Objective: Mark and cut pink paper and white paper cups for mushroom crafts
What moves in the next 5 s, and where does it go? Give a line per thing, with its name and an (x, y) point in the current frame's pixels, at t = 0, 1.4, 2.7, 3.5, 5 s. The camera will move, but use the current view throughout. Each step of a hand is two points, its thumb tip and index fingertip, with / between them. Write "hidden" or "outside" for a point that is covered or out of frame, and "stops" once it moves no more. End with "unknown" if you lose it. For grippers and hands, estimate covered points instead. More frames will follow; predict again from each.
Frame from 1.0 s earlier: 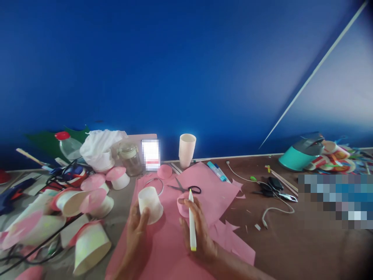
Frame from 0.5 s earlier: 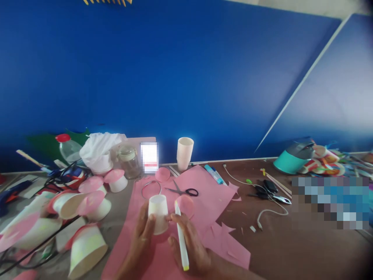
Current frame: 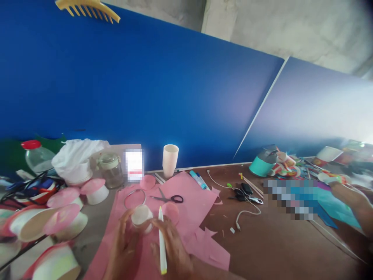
white paper cup: (142, 219) (147, 222) (147, 224) stops
white marker with yellow end: (162, 241) (177, 247) (173, 241) (175, 234) (177, 228)
right hand: (154, 246)/(156, 220) (167, 242)/(158, 230) (164, 236)/(158, 231) (167, 227)/(162, 228) (169, 221)/(163, 228)

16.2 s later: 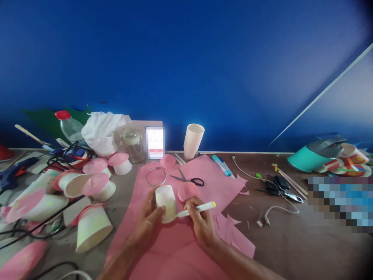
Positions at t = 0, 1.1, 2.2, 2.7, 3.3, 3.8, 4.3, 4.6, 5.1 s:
white marker with yellow end: (196, 209) (198, 205) (197, 208) (197, 214) (195, 222) (199, 212) (197, 209) (195, 216) (190, 216)
right hand: (186, 202)/(188, 216) (192, 195)/(191, 207) (189, 199)/(189, 214) (188, 206)/(186, 219) (185, 212)/(182, 224) (192, 203)/(187, 214) (191, 204)/(185, 198) (190, 213)/(182, 201) (182, 212)/(176, 204)

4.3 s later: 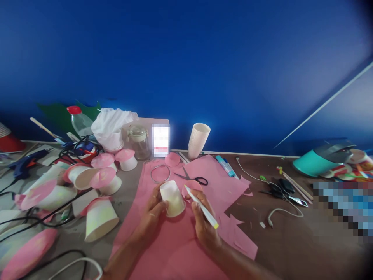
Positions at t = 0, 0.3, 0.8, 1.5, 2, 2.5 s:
white paper cup: (172, 202) (170, 203) (169, 201) (164, 195) (164, 197) hidden
white marker with yellow end: (202, 207) (200, 213) (194, 213) (201, 191) (200, 194) (198, 193)
pink paper mushroom cap: (193, 190) (193, 190) (193, 190) (191, 192) (186, 199) (186, 200)
right hand: (196, 201)/(189, 195) (195, 209)/(187, 198) (187, 209)/(180, 201) (195, 193)/(194, 178) (192, 192)/(193, 184) (191, 192)/(192, 183)

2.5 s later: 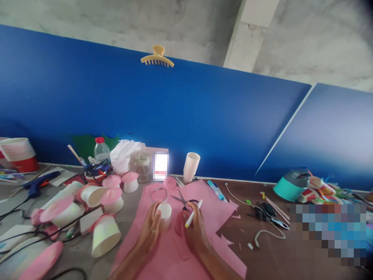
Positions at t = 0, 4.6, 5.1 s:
white marker with yellow end: (194, 214) (188, 230) (184, 229)
pink paper mushroom cap: (182, 221) (176, 222) (174, 224)
right hand: (187, 213)/(187, 204) (178, 234)/(177, 219) (176, 232)/(174, 220)

